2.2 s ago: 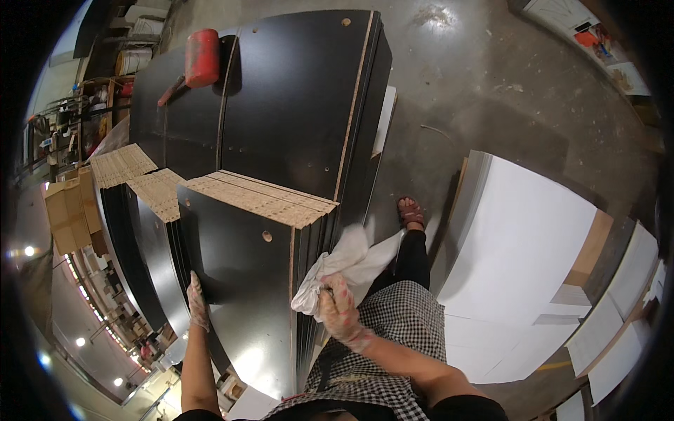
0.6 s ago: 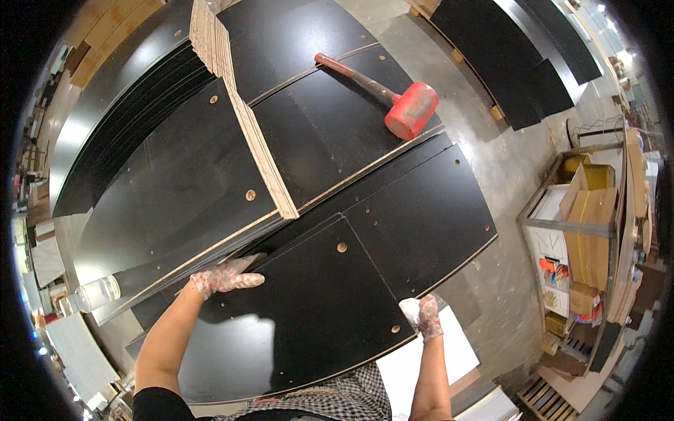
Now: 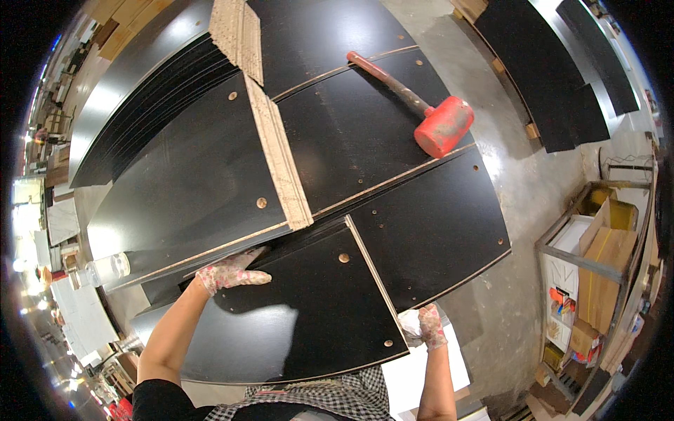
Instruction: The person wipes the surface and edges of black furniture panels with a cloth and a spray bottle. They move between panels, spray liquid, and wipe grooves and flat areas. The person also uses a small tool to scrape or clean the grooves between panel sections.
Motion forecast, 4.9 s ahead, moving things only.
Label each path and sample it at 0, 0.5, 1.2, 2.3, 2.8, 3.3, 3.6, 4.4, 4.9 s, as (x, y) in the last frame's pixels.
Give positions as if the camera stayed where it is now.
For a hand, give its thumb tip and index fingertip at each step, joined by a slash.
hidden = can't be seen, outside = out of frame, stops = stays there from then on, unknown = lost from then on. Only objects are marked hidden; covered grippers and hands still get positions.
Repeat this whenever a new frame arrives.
white wiping cloth: (413, 324) (426, 332) (436, 336) (268, 268) (417, 209) (266, 271) (266, 263) (177, 277) (363, 192)
short stack of black panels: (279, 316) (283, 323) (277, 335) (218, 344) stops
left hand: (271, 285)/(263, 244) (281, 296)/(270, 253) (299, 310)/(289, 273) (213, 310)/(210, 301) (219, 308)/(216, 301) (198, 312)/(194, 298) (193, 311)/(187, 301) (221, 325)/(209, 315) (222, 321)/(211, 307)
right hand: (415, 314)/(415, 315) (427, 312)/(426, 314) (430, 308)/(430, 311) (264, 297)/(261, 289) (408, 243)/(407, 232) (289, 289)/(288, 281) (269, 292)/(261, 282) (193, 277)/(187, 278) (392, 201)/(383, 191)

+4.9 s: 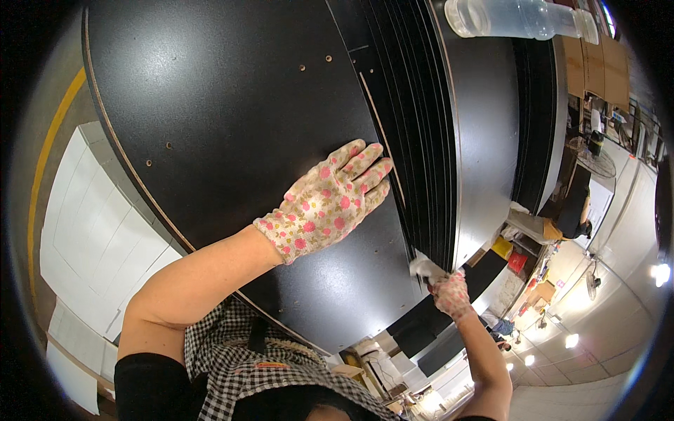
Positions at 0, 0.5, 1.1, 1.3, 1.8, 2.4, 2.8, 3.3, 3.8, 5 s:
white wiping cloth: (428, 269) (409, 185) (430, 139) (440, 194) (431, 166) (429, 189) (416, 184) (414, 305) (419, 293) (400, 276)
medium-height stack of black panels: (463, 132) (463, 132) (463, 132) (463, 132) (463, 132) (463, 132) (463, 132) (463, 132) (464, 131) (438, 121)
left hand: (360, 204)/(377, 183) (368, 206)/(385, 182) (385, 209)/(401, 186) (385, 210)/(401, 185) (383, 214)/(399, 190) (379, 221)/(400, 194) (372, 226)/(391, 201) (416, 238)/(439, 210) (510, 178)/(513, 164) (489, 144)/(483, 133)
right hand: (435, 294)/(433, 284) (432, 179)/(425, 161) (436, 139)/(425, 113) (440, 179)/(436, 165) (432, 152)/(432, 139) (430, 178)/(431, 169) (421, 206)/(414, 191) (422, 301)/(426, 297) (425, 276)/(427, 265) (420, 250)/(418, 251)

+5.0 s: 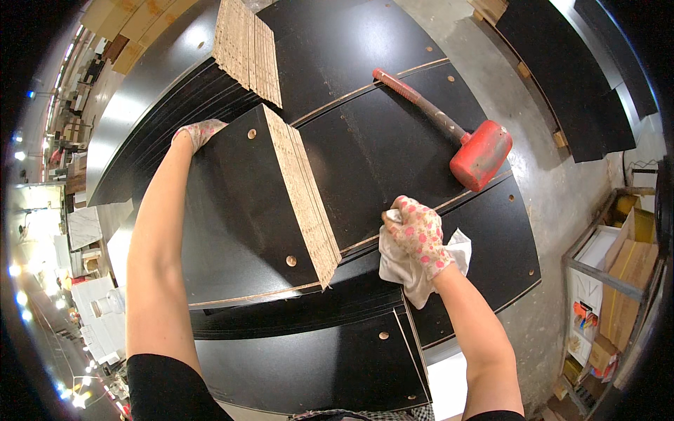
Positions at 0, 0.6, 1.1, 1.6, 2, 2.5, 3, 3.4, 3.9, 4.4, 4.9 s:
white wiping cloth: (415, 261) (414, 263) (416, 261) (421, 249) (424, 242) (421, 259) (579, 257) (574, 281) (617, 188) (551, 100) (398, 92)
clear plastic bottle with white cap: (110, 304) (110, 304) (110, 304) (110, 304) (127, 307) (183, 409) (557, 360) (565, 363) (627, 244) (588, 182) (204, 298)
medium-height stack of black panels: (226, 221) (225, 234) (209, 264) stops
left hand: (227, 136)/(227, 139) (239, 150)/(244, 153) (225, 156)/(229, 144) (226, 234)/(205, 213) (136, 298)/(128, 299) (240, 395)/(198, 339) (537, 366)/(509, 330) (564, 348)/(543, 324) (618, 249)/(598, 234) (568, 188)/(525, 179) (245, 275)/(230, 315)
right hand: (383, 222)/(392, 215) (384, 222)/(393, 214) (387, 217)/(395, 211) (398, 207)/(405, 202) (405, 201)/(412, 195) (421, 268)/(397, 240) (586, 243)/(557, 209) (575, 258)/(557, 249) (609, 165)/(597, 168) (530, 69)/(514, 84) (369, 71)/(353, 99)

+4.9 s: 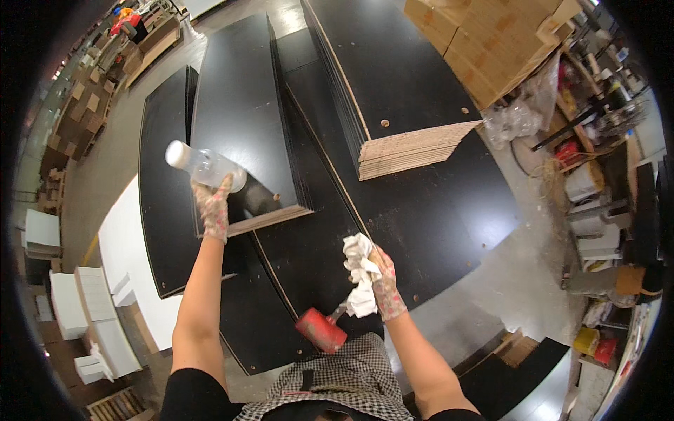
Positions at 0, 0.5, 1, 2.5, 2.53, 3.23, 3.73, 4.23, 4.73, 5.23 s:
white wiping cloth: (360, 275) (290, 203) (299, 195) (310, 183) (307, 179) (316, 264) (335, 188) (350, 150) (348, 92) (359, 113)
left hand: (230, 178)/(206, 166) (271, 183)/(268, 154) (278, 187)/(272, 158) (270, 182)/(270, 153) (271, 182)/(270, 154) (282, 178)/(279, 155) (347, 183)/(328, 165) (373, 135)/(360, 121) (373, 91)/(353, 75) (372, 107)/(365, 94)
right hand: (374, 255)/(360, 241) (308, 187)/(299, 170) (287, 185)/(292, 160) (310, 185)/(312, 170) (301, 184)/(304, 168) (320, 253)/(320, 240) (403, 121)/(391, 112) (445, 84)/(443, 68) (440, 84)/(439, 67) (469, 83)/(477, 73)

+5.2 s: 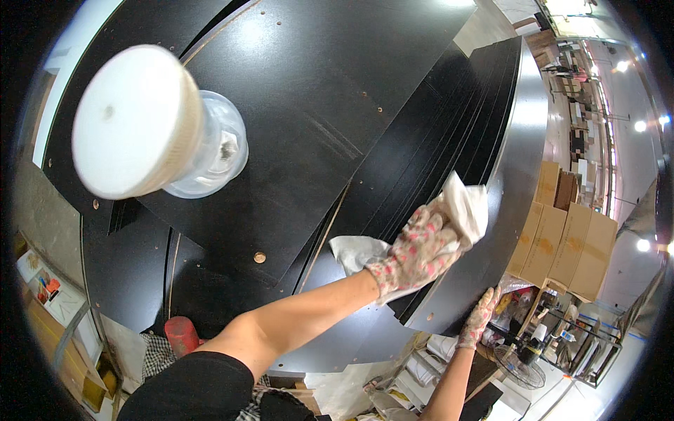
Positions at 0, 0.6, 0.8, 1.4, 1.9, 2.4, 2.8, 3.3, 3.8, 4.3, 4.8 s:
white wiping cloth: (427, 232) (437, 125) (400, 166) (384, 193) (318, 318) (369, 200) (330, 302) (330, 324) (349, 334) (290, 369) (250, 396)
clear plastic bottle with white cap: (174, 135) (174, 135) (174, 135) (174, 135) (174, 135) (174, 135) (174, 135) (174, 135) (174, 135) (174, 135) (242, 94)
left hand: (441, 250)/(451, 229) (446, 121)/(447, 114) (429, 164)/(428, 155) (407, 214)/(407, 194) (352, 322)/(355, 305) (396, 208)/(399, 195) (352, 304)/(362, 284) (351, 347)/(370, 335) (339, 355)/(349, 339) (271, 396)/(280, 382) (265, 128)/(243, 42)
right hand: (490, 290)/(500, 286) (487, 291)/(496, 287) (489, 288)/(496, 285) (492, 286)/(496, 282) (492, 290)/(496, 286) (494, 286)/(497, 282) (493, 283)/(496, 280) (489, 279)/(493, 279) (494, 286)/(501, 282) (271, 384)/(280, 360) (245, 402)/(249, 386)

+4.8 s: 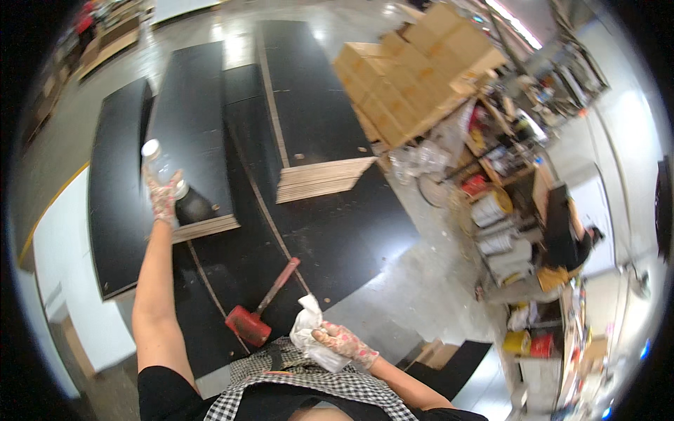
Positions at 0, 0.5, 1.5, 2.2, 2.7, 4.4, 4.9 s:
white wiping cloth: (314, 335) (346, 321) outside hidden hidden hidden hidden
clear plastic bottle with white cap: (164, 171) (193, 293) outside hidden hidden hidden hidden
left hand: (178, 171)/(152, 160) (211, 306)/(197, 266) outside unknown
right hand: (311, 339)/(310, 330) (361, 314)/(359, 304) outside unknown

